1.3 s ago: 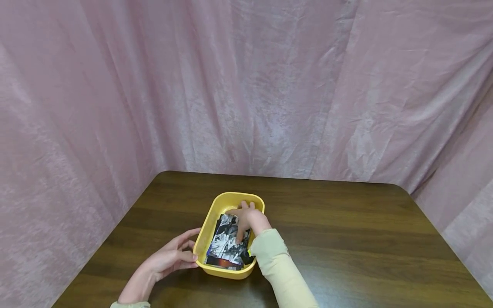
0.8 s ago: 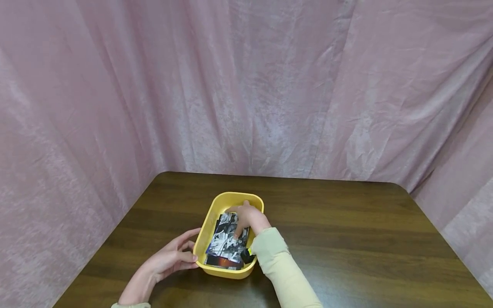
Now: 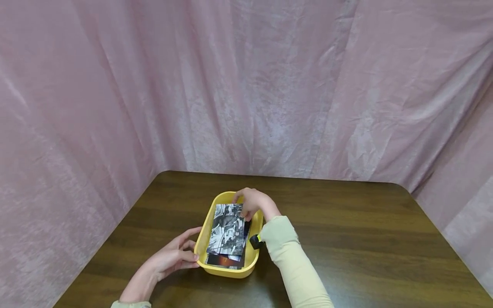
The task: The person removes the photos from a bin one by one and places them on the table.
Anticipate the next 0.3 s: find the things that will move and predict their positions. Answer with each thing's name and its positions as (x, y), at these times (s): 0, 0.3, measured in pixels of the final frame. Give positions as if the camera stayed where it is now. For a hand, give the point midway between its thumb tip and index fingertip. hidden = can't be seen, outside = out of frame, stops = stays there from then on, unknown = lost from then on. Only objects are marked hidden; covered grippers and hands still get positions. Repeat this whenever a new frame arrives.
high-contrast black-and-white photo: (227, 229) (234, 212)
right hand: (236, 209) (242, 194)

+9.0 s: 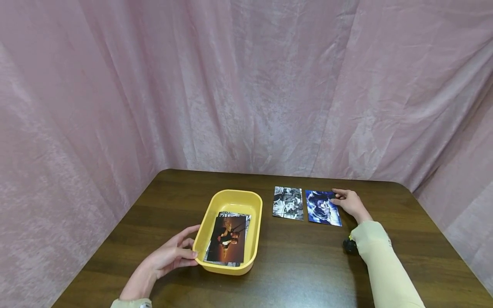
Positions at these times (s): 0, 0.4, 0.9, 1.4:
right hand: (328, 195) (328, 194) (323, 186) (281, 167)

